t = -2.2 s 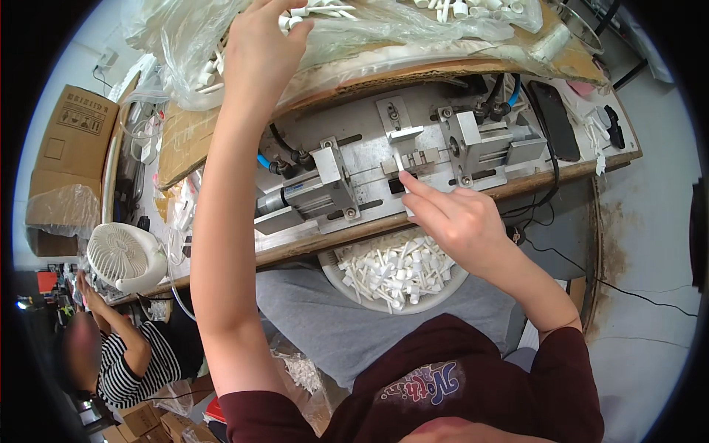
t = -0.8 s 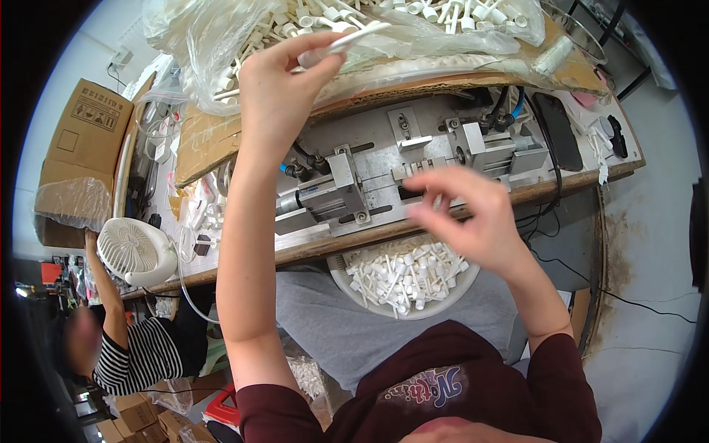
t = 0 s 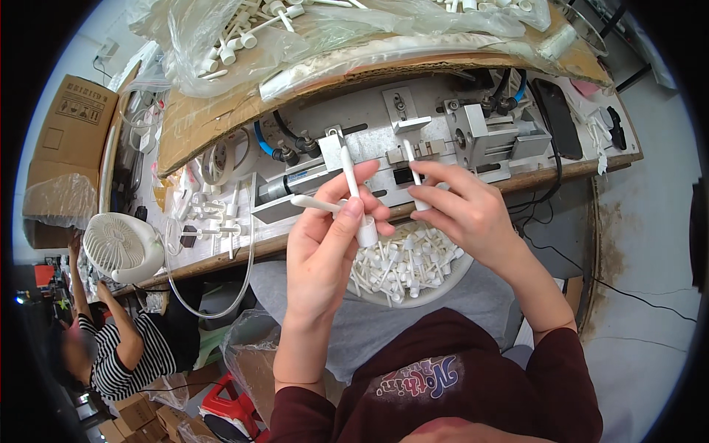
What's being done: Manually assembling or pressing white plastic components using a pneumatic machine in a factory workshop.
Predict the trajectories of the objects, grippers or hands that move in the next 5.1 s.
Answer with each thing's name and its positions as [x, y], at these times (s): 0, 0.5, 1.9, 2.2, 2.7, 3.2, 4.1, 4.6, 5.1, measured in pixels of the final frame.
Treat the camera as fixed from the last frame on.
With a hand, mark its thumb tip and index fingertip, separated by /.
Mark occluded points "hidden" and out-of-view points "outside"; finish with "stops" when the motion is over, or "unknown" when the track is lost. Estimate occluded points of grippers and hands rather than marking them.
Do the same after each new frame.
white plastic stem with cap: [415, 177] [404, 154] hidden hidden hidden hidden hidden hidden hidden
white plastic stem with cap: [356, 197] [364, 214] hidden hidden hidden hidden hidden hidden hidden
white plastic stem with cap: [319, 205] [319, 204] [336, 219] [366, 225] [384, 231] [410, 192] [404, 154] [403, 152] hidden
white plastic stem with cap: hidden hidden hidden hidden hidden hidden outside [458, 59] [402, 177]
handful of white plastic stems: hidden hidden hidden [217, 53] [222, 41] [352, 12] [382, 20] stops
left hand: [349, 203]/[365, 170] [348, 204]/[378, 199] [362, 261]/[334, 224] [384, 266]/[368, 240] [395, 270]/[384, 245] [420, 235]/[412, 208] [415, 204]/[415, 184] [420, 203]/[413, 174] [402, 211]/[393, 175]
right hand: [419, 215]/[417, 189] [420, 204]/[412, 183] [362, 135]/[366, 115] [219, 60]/[229, 33] [217, 77]/[215, 55] [376, 32]/[359, 9] [469, 6]/outside [483, 86]/[469, 47] [475, 164]/[472, 128]

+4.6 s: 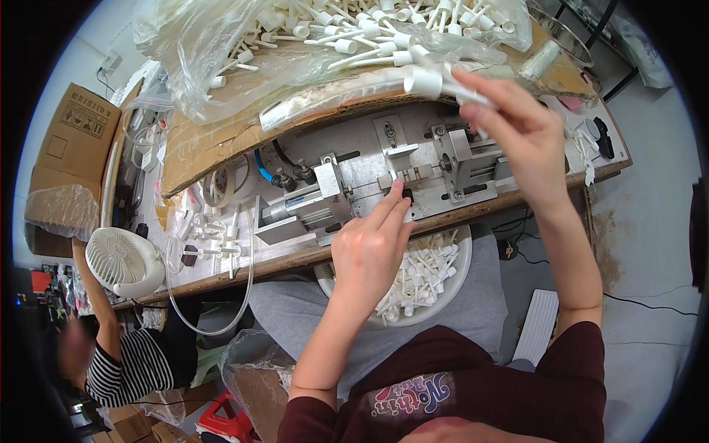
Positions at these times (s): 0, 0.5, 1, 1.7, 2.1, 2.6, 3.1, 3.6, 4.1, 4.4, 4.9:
white plastic stem with cap: [443, 87] [393, 200] [395, 174] hidden hidden hidden hidden hidden hidden hidden hidden
white plastic stem with cap: hidden [449, 153] [466, 175] [415, 209] [394, 174] hidden hidden hidden hidden hidden hidden
white plastic stem with cap: hidden hidden [454, 174] [457, 170] [476, 181] [418, 195] [395, 176] hidden hidden hidden hidden
white plastic stem with cap: hidden hidden hidden hidden hidden hidden hidden [337, 103] [397, 183] [394, 174] [394, 170]
left hand: [411, 225]/[404, 197] [392, 232]/[384, 199] [406, 225]/[407, 206] [422, 246]/[419, 218] [406, 224]/[406, 203] [356, 104]/[345, 69] [369, 57]/[358, 51] [356, 135]/[357, 93] [404, 230]/[406, 208] [405, 223]/[406, 201] [404, 224]/[404, 203]
right hand: [466, 112]/[453, 76] [461, 186]/[457, 152] [466, 209]/[463, 172] [443, 209]/[447, 181] [458, 230]/[470, 192] [431, 232]/[427, 213] [414, 222]/[408, 211] [435, 99]/[431, 80] [384, 61]/[394, 36] [387, 56]/[388, 31] [415, 51]/[406, 25]

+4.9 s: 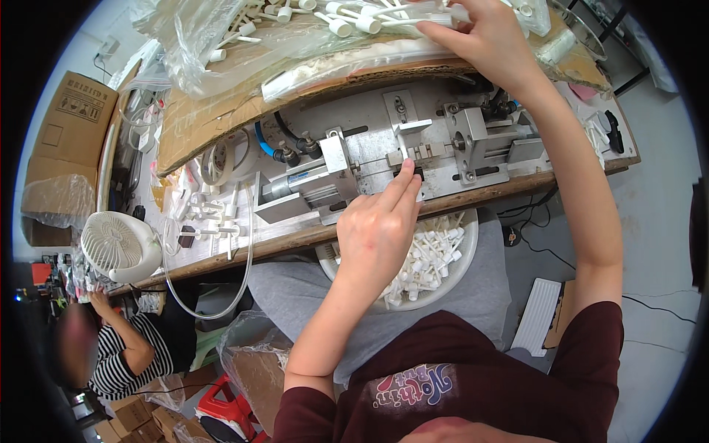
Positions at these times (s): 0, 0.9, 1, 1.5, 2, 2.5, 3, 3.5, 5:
white plastic stem with cap: hidden [434, 196] [439, 189] [405, 160] [406, 164] hidden hidden hidden hidden
white plastic stem with cap: hidden [395, 207] [377, 212] [340, 211] [359, 213] [402, 152] [405, 168] hidden hidden
white plastic stem with cap: hidden [375, 199] [370, 204] [333, 227] [356, 229] [354, 222] [360, 199] [405, 156] hidden
left hand: [412, 205]/[413, 183] [390, 207]/[414, 205] [382, 207]/[405, 219] [345, 217]/[375, 235] [376, 220]/[392, 192] [387, 235]/[372, 187] [376, 244]/[362, 212] [413, 210]/[412, 190] [410, 213]/[412, 192]
right hand: [429, 25]/outside [429, 244]/[423, 208] [432, 236]/[433, 204] [422, 206]/[419, 193] [413, 258]/[399, 239] [421, 208]/[416, 189] [388, 99]/[401, 70] [351, 22]/[364, 19] [495, 144]/[477, 119]

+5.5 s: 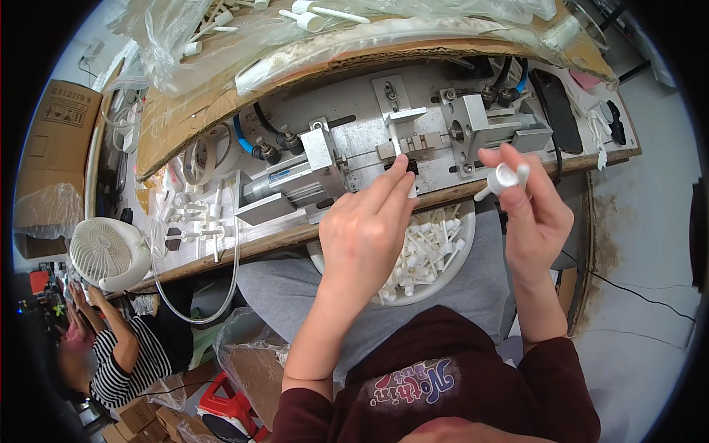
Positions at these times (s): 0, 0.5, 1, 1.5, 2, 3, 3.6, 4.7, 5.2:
white plastic stem with cap: [497, 182] [407, 172] [396, 147] [395, 142] hidden hidden hidden hidden hidden
white plastic stem with cap: [523, 174] [498, 186] [492, 197] [474, 207] [376, 169] [401, 162] hidden hidden hidden
white plastic stem with cap: hidden hidden hidden hidden hidden [414, 137] [397, 153] hidden hidden
white plastic stem with cap: hidden hidden hidden hidden hidden hidden [464, 173] [397, 203] [420, 243]
left hand: [410, 202]/[412, 179] [414, 217]/[414, 187] [408, 203]/[407, 181] [404, 203]/[404, 182] [394, 223]/[388, 189] [428, 207]/[410, 176] [406, 206]/[409, 183] [403, 252]/[398, 225] [417, 289]/[417, 264]
right hand: [493, 196]/[493, 150] [468, 206]/[456, 176] [479, 204]/[471, 177] [465, 211]/[464, 199] [362, 95]/[372, 74] [437, 169]/[429, 150] [478, 192]/[479, 167] outside [259, 3]/outside

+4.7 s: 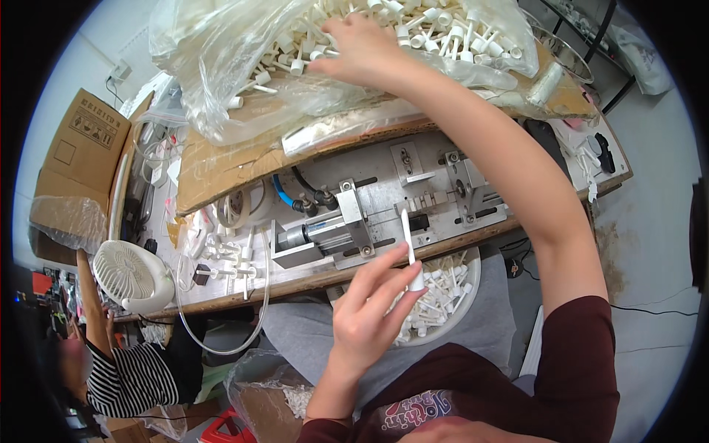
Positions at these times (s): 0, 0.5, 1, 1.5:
white plastic stem with cap: [411, 250] [430, 283] [423, 282] [421, 247]
handful of white plastic stems: [316, 53] [291, 50] [304, 59] [360, 68]
left hand: [416, 291]/[413, 268] [429, 323]/[429, 300] [427, 318]/[426, 297] [428, 283]/[425, 262]
right hand: [311, 67]/[323, 30] [287, 66]/[303, 25] [319, 83]/[311, 49] [385, 79]/[377, 56]

